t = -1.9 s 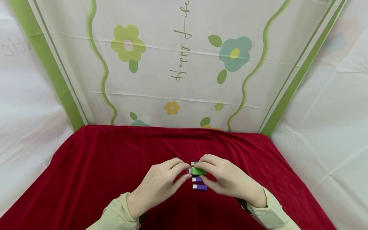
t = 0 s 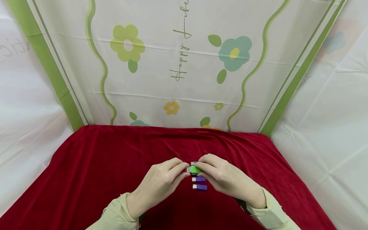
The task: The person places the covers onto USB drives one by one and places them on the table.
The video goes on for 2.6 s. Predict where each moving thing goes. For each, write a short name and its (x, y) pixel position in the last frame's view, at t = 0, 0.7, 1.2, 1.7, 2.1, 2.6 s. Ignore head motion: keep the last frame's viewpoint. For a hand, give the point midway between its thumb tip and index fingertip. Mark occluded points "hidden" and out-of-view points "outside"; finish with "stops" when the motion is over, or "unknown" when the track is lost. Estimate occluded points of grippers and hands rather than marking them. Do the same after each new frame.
green USB drive: (196, 169) (196, 172) (196, 173) (199, 184) (199, 193) (200, 193)
clear USB cap: (189, 169) (189, 172) (189, 173) (193, 184) (194, 193) (195, 193)
right hand: (196, 173) (196, 176) (197, 176) (201, 188) (205, 198) (206, 198)

